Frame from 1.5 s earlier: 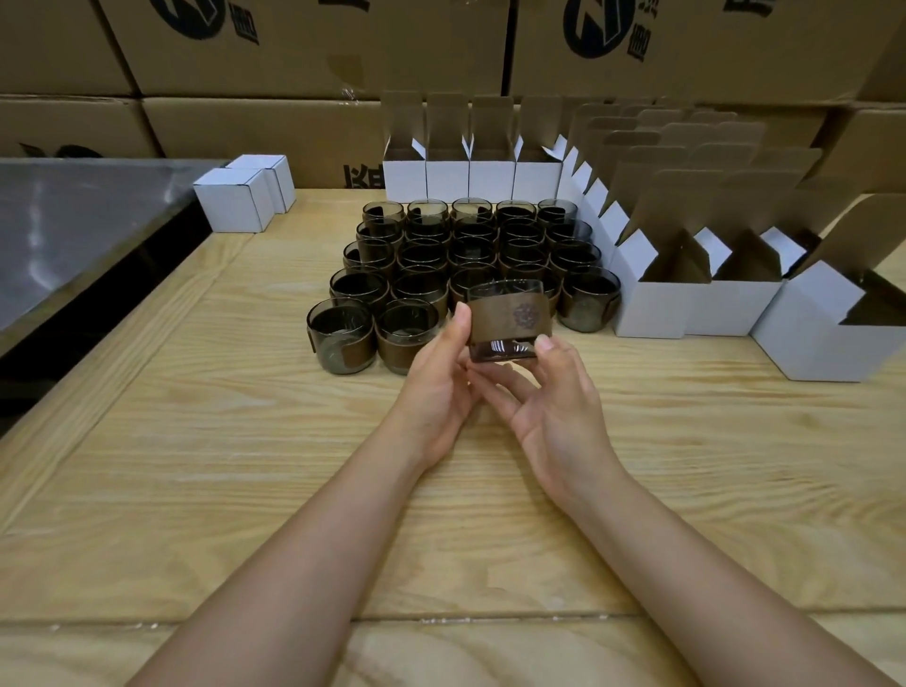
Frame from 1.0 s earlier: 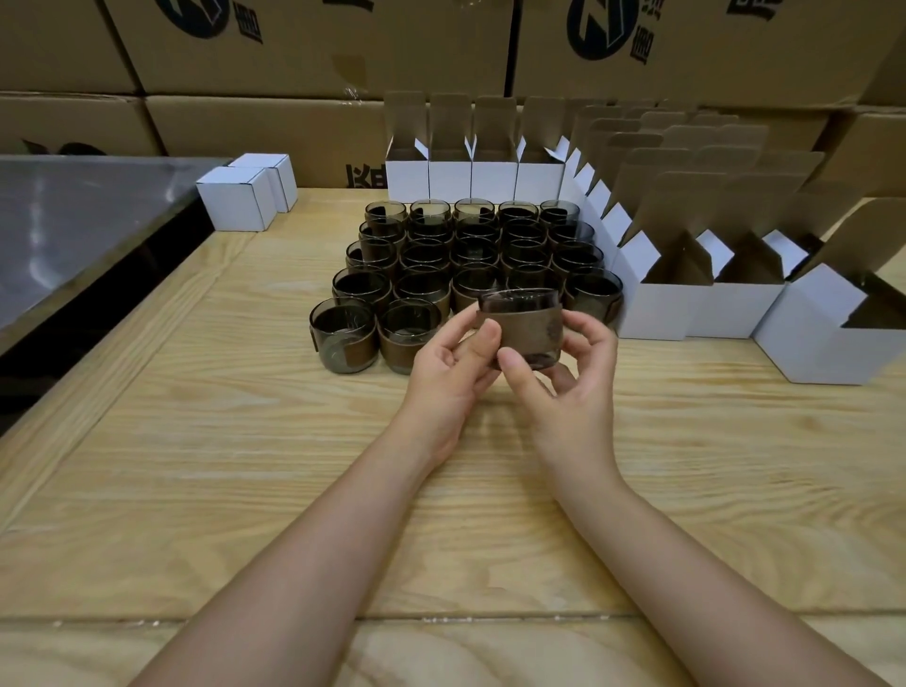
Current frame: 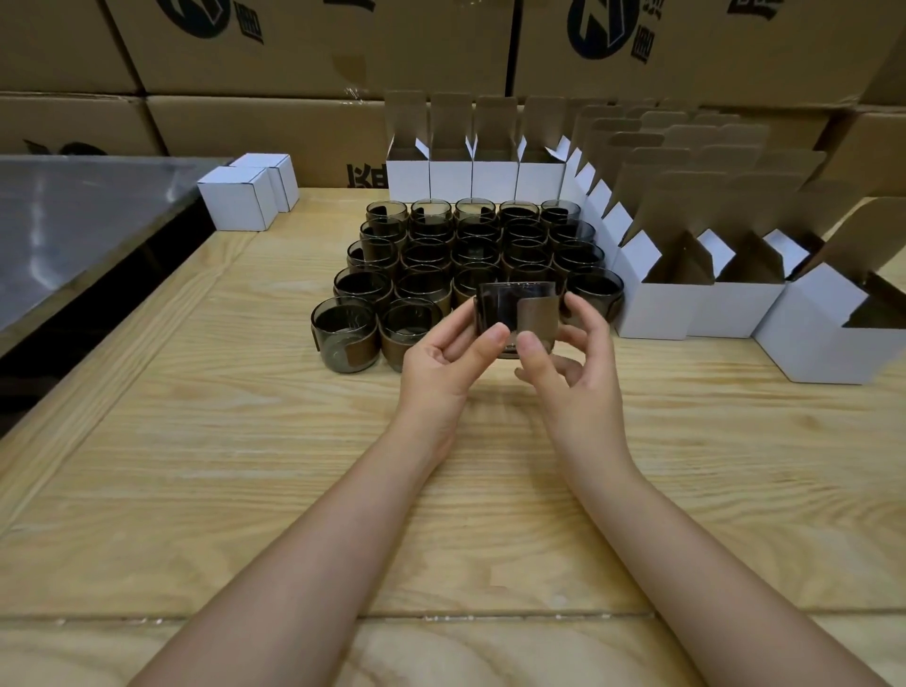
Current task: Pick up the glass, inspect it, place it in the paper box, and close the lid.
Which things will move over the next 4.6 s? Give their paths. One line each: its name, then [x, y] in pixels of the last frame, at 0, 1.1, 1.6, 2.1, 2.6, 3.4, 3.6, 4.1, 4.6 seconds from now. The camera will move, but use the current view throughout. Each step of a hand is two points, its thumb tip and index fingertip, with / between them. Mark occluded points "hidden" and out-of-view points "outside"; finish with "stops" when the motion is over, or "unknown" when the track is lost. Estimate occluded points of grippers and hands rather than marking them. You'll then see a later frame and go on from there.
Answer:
smoked glass with brown sleeve: [517, 317] [509, 315] [532, 324] [516, 321] [525, 325] [502, 348] [498, 349] [515, 345] [515, 345]
left hand: [523, 337]/[487, 308] [512, 347]/[493, 304] [541, 348]/[496, 301] [530, 365]/[493, 300] [538, 373]/[483, 287] [520, 382]/[478, 319] [510, 380]/[474, 313] [533, 373]/[481, 287] [533, 352]/[482, 289]
right hand: [522, 331]/[562, 289] [561, 317]/[552, 311] [560, 314]/[526, 312] [550, 318]/[522, 317] [559, 316]/[525, 315] [513, 360]/[518, 315] [502, 363]/[508, 319] [795, 290]/[864, 286] [829, 329]/[862, 306]

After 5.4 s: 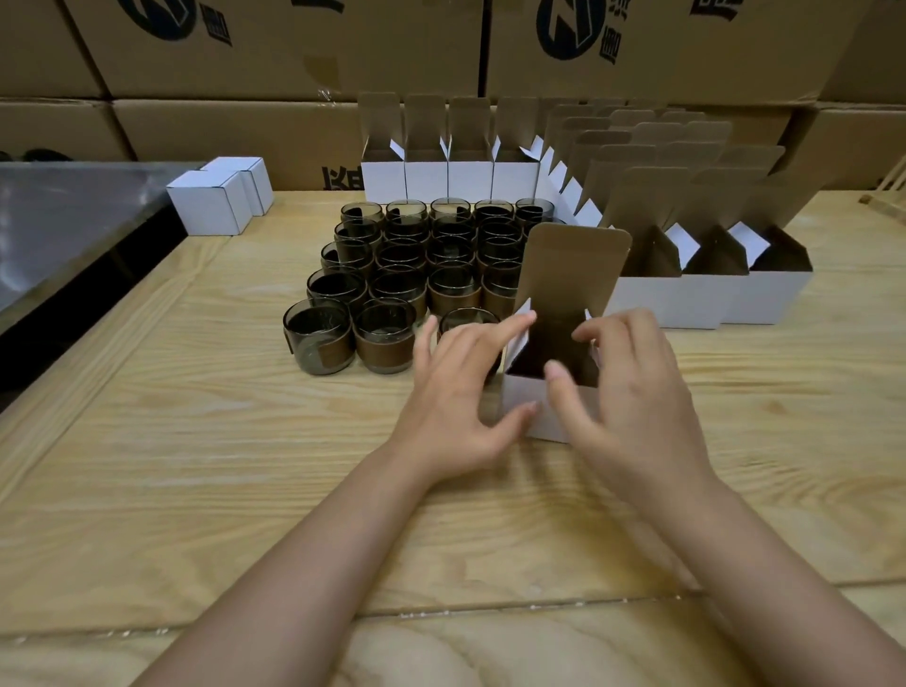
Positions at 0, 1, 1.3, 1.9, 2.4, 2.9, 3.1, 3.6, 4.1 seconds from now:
small white paper box: [559, 361] [561, 364] [583, 371] [596, 379] [609, 381] [606, 395] [606, 394] [593, 393] [588, 393]
left hand: [538, 399]/[531, 310] [557, 391]/[533, 311] [569, 411]/[537, 325] [595, 403]/[536, 309] [605, 425]/[533, 366] [606, 428]/[544, 366] [605, 427]/[542, 369] [592, 430]/[576, 384] [591, 421]/[568, 361]
right hand: [552, 362]/[572, 340] [562, 397]/[602, 324] [593, 402]/[611, 331] [636, 334]/[589, 343] [637, 302]/[603, 332] [630, 316]/[618, 328] [639, 317]/[629, 297] [615, 311]/[603, 308] [452, 370]/[445, 302]

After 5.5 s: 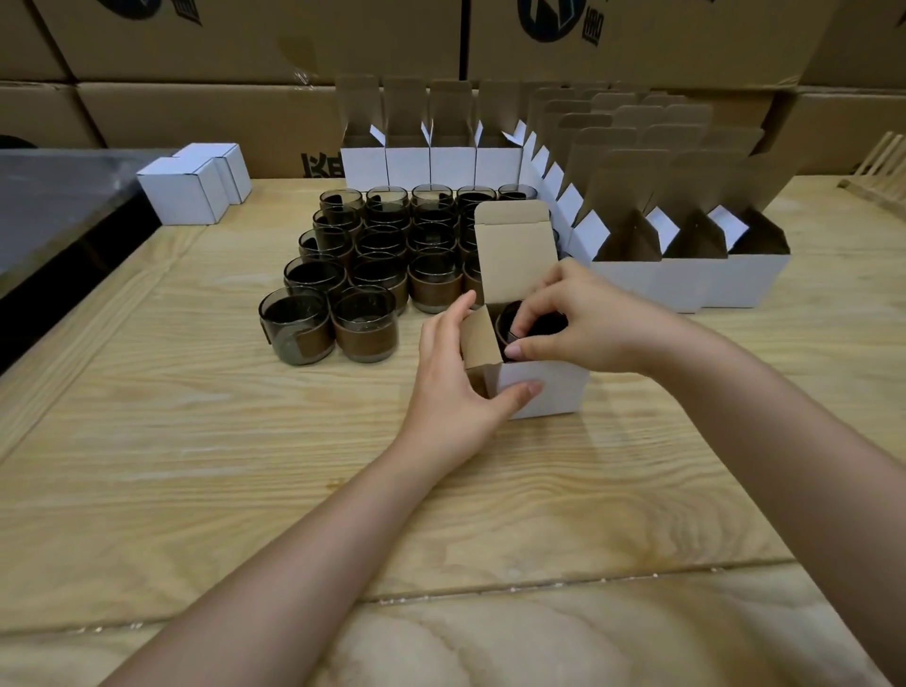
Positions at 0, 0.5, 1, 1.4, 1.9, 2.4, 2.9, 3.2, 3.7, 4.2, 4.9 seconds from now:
small white paper box: [529, 348] [528, 350] [528, 348] [524, 347] [523, 346] [520, 348] [511, 362] [504, 361] stops
left hand: [535, 384]/[473, 289] [535, 387]/[474, 288] [527, 385]/[459, 283] [517, 383]/[420, 282] [522, 375]/[423, 278] [484, 330]/[502, 296] [474, 328]/[480, 300] [484, 336]/[480, 305] [485, 340]/[478, 310] [486, 357]/[478, 331] [482, 356]/[487, 354]
right hand: [496, 354]/[508, 348] [494, 341]/[505, 362] [588, 252]/[567, 256] [585, 287]/[557, 295] [535, 317]/[528, 280] [530, 315]/[533, 275] [536, 317]/[526, 309] [529, 342]/[524, 318] [528, 344]/[523, 320] [531, 357]/[522, 340] [532, 382]/[515, 361]

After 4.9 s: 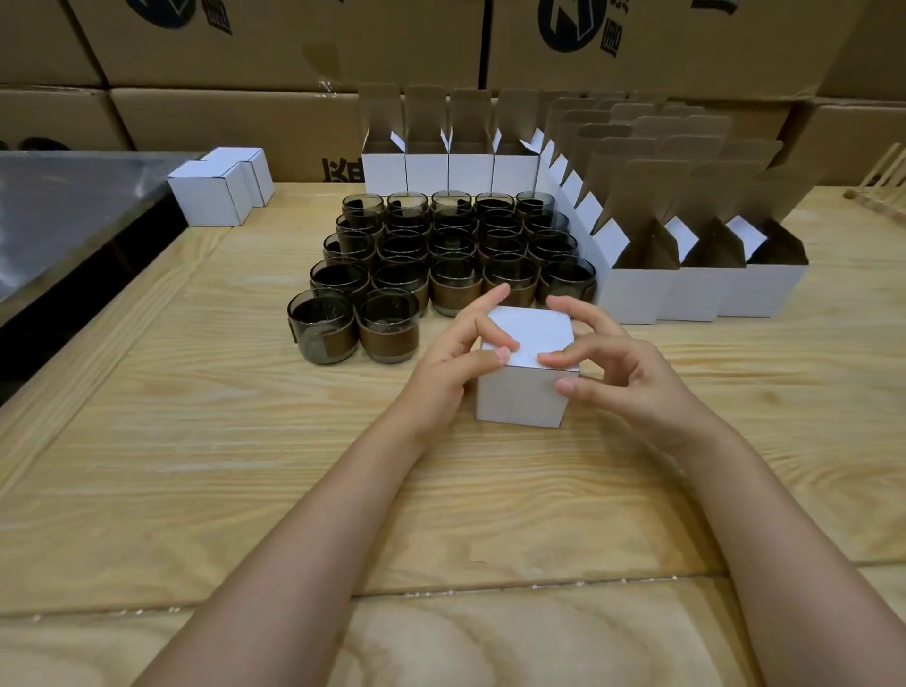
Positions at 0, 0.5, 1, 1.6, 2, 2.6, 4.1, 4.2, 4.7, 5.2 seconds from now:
small white paper box: [527, 367] [530, 364] [508, 370] [475, 372] [240, 420] [166, 255] [184, 205] stops
small white paper box: [640, 268] [640, 268] [640, 268] [640, 268] [640, 268] [640, 268] [640, 268] [640, 268] [621, 302] [505, 338]
left hand: [506, 359]/[510, 357] [506, 342]/[512, 298] [478, 342]/[489, 296] [515, 415]/[445, 331] [279, 465]/[183, 379] [217, 270]/[122, 272] [453, 353]/[471, 337] [449, 356]/[467, 343] [473, 363]/[479, 327] [515, 384]/[466, 262]
right hand: [555, 385]/[538, 364] [576, 337]/[551, 303] [536, 376]/[542, 325] [537, 378]/[512, 338] [534, 373]/[503, 354] [532, 389]/[504, 372] [577, 314]/[587, 268] [598, 289]/[633, 237] [606, 322]/[608, 322] [517, 284]/[515, 301]

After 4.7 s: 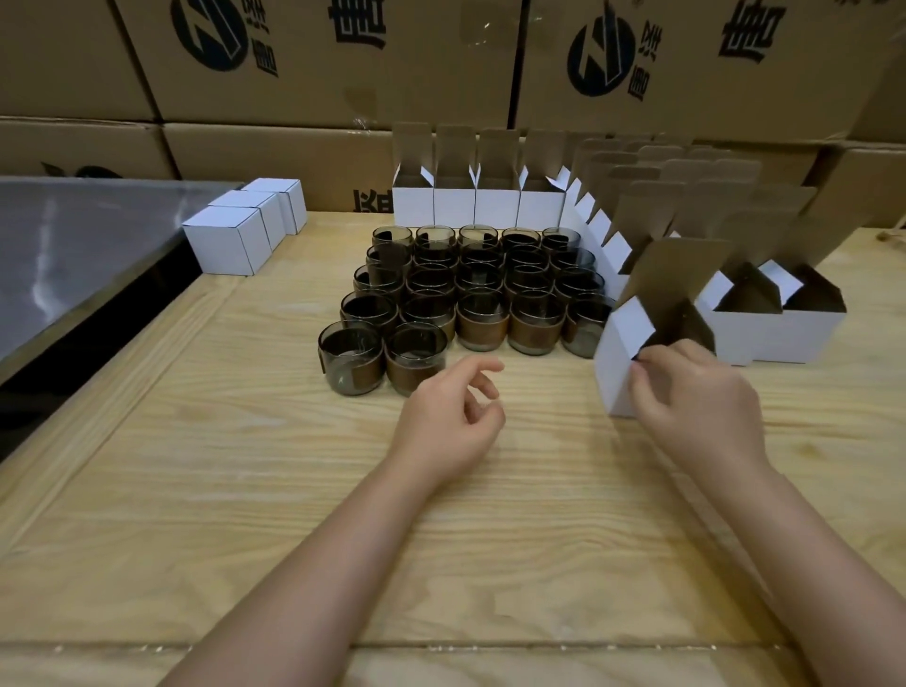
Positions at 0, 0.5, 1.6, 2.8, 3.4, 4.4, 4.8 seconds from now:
small white paper box: [654, 347] [537, 383] [544, 389] [599, 368] [642, 351] stops
smoked glass with brown sleeve: [416, 358] [416, 358] [416, 358] [416, 358] [449, 377] [494, 381] [507, 390]
left hand: [499, 403]/[507, 367] [545, 429]/[499, 304] [538, 444]/[482, 355] [519, 392]/[478, 324] [481, 381]/[467, 381] [525, 420]/[502, 358] [529, 438]/[514, 351]
right hand: [638, 367]/[639, 367] [551, 330]/[548, 346] [606, 372]/[586, 341] [583, 405]/[644, 310] [644, 343]/[721, 283] [489, 422]/[510, 333] [492, 409]/[507, 356]

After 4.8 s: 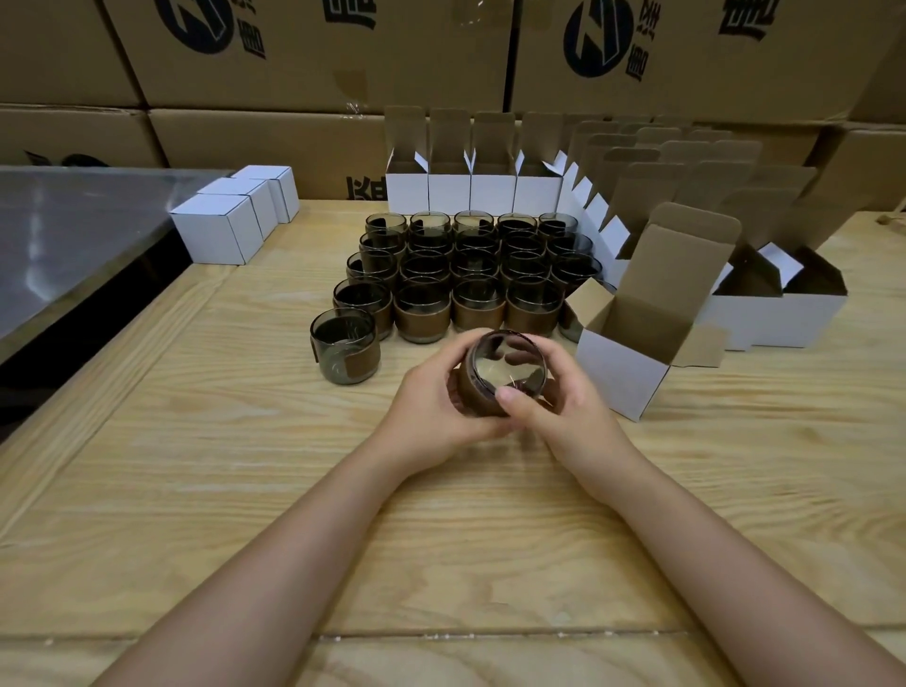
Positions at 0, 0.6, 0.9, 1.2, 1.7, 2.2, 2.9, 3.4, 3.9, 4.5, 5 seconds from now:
smoked glass with brown sleeve: [503, 374] [514, 398] [502, 376] [494, 361] [510, 376] [512, 381] [495, 365] [511, 376] [498, 367] [502, 366] [501, 358]
left hand: [524, 422]/[510, 335] [531, 439]/[532, 347] [524, 425]/[508, 331] [528, 411]/[500, 329] [534, 430]/[512, 301] [541, 427]/[508, 317] [521, 411]/[497, 319] [525, 420]/[511, 331] [517, 407]/[505, 317] [480, 332]/[520, 355] [482, 336]/[502, 331]
right hand: [487, 393]/[502, 341] [527, 340]/[528, 367] [531, 352]/[506, 336] [503, 387]/[507, 321] [550, 337]/[504, 350] [517, 365]/[490, 360] [509, 388]/[506, 331] [500, 361]/[515, 354] [467, 385]/[511, 330] [492, 393]/[508, 318] [471, 389]/[527, 344]

